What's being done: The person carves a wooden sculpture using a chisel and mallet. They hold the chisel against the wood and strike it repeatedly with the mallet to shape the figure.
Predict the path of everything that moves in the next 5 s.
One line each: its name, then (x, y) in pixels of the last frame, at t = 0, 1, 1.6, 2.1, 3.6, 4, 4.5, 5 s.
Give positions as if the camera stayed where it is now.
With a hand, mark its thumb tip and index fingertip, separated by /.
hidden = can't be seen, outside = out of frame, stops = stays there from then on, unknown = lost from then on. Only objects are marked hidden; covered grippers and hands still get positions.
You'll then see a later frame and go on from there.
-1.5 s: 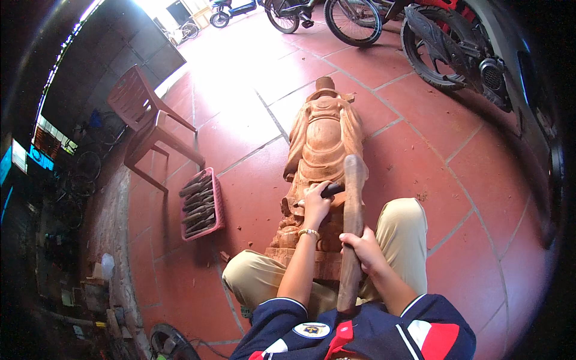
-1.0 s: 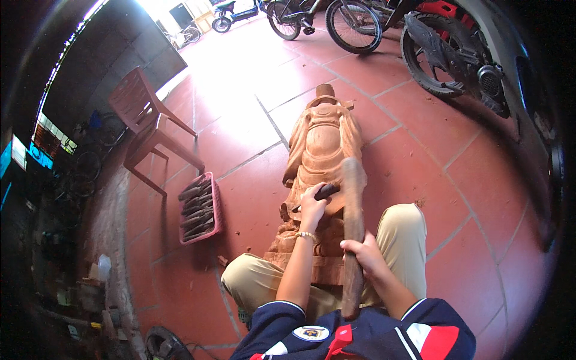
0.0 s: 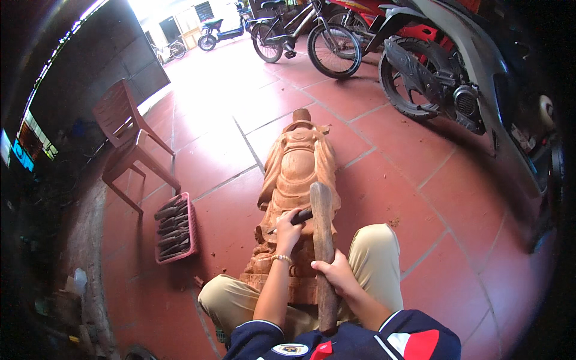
dark-handled chisel: (293, 220) (293, 220) (294, 226) (281, 228) (296, 226) (293, 224) (287, 226) (296, 221)

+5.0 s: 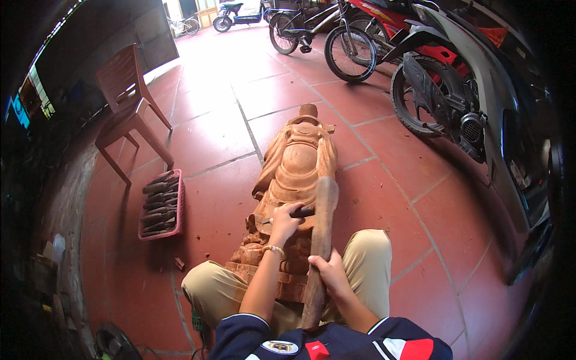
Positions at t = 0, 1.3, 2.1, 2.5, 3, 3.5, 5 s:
long wooden mallet: (320, 252) (320, 257) (318, 260) (314, 261) (314, 264) (325, 249) (331, 273)
left hand: (302, 221)/(303, 204) (302, 222)/(302, 205) (299, 221)/(301, 207) (296, 218)/(295, 207) (302, 221)/(298, 212) (303, 208)/(299, 202) (318, 224)/(287, 222)
right hand: (311, 255)/(318, 248) (311, 256)/(316, 251) (308, 256)/(313, 253) (304, 262)/(315, 257) (305, 259)/(312, 257) (312, 253)/(318, 249) (324, 272)/(327, 266)

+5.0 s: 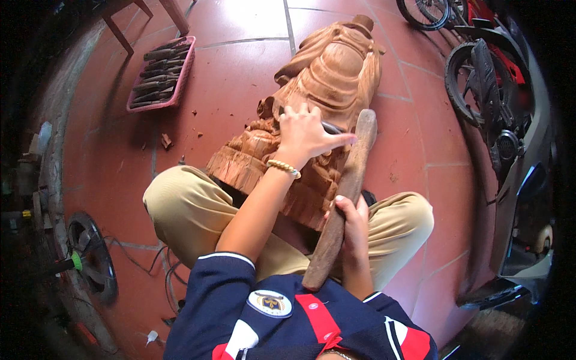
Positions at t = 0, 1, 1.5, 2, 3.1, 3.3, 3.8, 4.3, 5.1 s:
dark-handled chisel: (315, 124) (317, 116) (319, 113) (317, 116) (350, 111) (347, 108) (346, 107) (346, 101) (346, 107)
long wooden mallet: (344, 200) (355, 185) (353, 183) (359, 188) (371, 179) (361, 175) (367, 171) (367, 169) (373, 176)
left hand: (348, 136)/(310, 120) (350, 133)/(324, 112) (332, 119)/(330, 111) (328, 123)/(328, 115) (358, 122)/(364, 111) (359, 118)/(361, 107) (357, 118)/(359, 105) (353, 109)/(360, 99) (354, 120)/(360, 107)
right hand: (338, 196)/(340, 190) (355, 175)/(354, 176) (351, 176)/(349, 175) (356, 182)/(354, 179) (362, 169)/(360, 177) (350, 171)/(352, 174) (357, 173)/(362, 168) (354, 178)/(363, 172) (359, 183)/(368, 174)

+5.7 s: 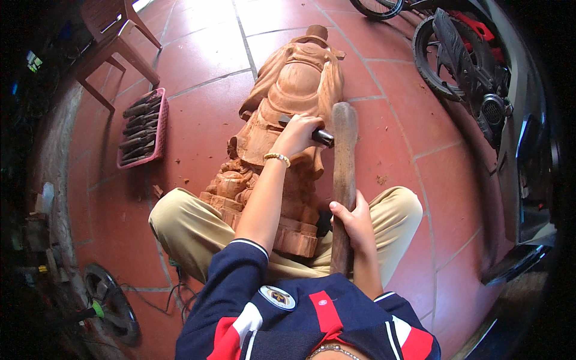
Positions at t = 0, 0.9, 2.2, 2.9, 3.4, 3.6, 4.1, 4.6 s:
dark-handled chisel: (308, 130) (307, 127) (301, 121) (288, 124) (282, 126) (289, 143) (299, 169) (297, 161)
long wooden mallet: (344, 191) (347, 188) (353, 184) (334, 205) (333, 239) (341, 244) (329, 244) (340, 243)
left hand: (320, 142)/(319, 129) (320, 141)/(317, 128) (316, 133)/(310, 120) (299, 137)/(297, 125) (299, 140)/(296, 124) (302, 161)/(301, 145) (303, 177)/(304, 165) (306, 169)/(304, 151)
right hand: (331, 204)/(341, 192) (332, 205)/(341, 193) (335, 200)/(344, 188) (322, 217)/(332, 205) (316, 259)/(327, 245) (323, 261)/(333, 245) (311, 262)/(322, 247) (320, 262)/(330, 249)

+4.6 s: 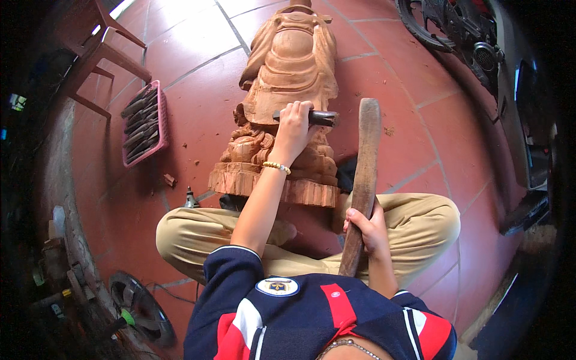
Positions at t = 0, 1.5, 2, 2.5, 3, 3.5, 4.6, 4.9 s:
long wooden mallet: (363, 189) (404, 202) (390, 186) (370, 187) (359, 182) (370, 184) (373, 184) (360, 183)
left hand: (315, 124)/(311, 106) (315, 127)/(313, 108) (313, 129)/(313, 110) (311, 127)/(312, 110) (310, 128)/(310, 111) (323, 138)/(315, 114) (329, 131)/(317, 111) (329, 130)/(314, 110)
right hand: (348, 210)/(354, 198) (410, 194)/(406, 183) (373, 194)/(378, 185) (355, 204)/(360, 192) (346, 210)/(348, 191) (355, 210)/(357, 189) (355, 210)/(362, 191) (346, 204)/(354, 191)

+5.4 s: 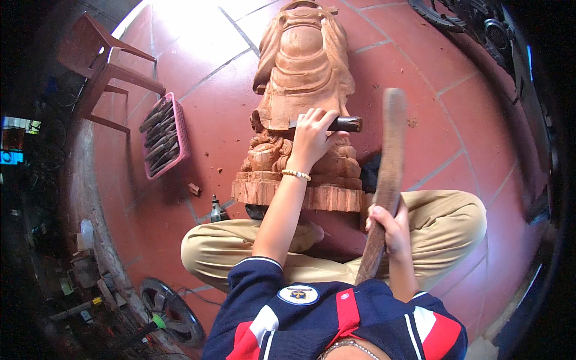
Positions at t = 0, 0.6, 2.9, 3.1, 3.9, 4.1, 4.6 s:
dark-handled chisel: (327, 124) (324, 121) (297, 137) (297, 137) (297, 137) (297, 137) (316, 125)
long wooden mallet: (387, 187) (404, 197) (385, 205) (370, 212) (379, 206) (386, 197) (408, 169)
right hand: (375, 207)/(379, 195) (391, 200)/(392, 191) (371, 204)/(373, 205) (368, 206)/(371, 205) (368, 206)/(372, 201) (372, 207)/(377, 197) (399, 195)/(397, 173)

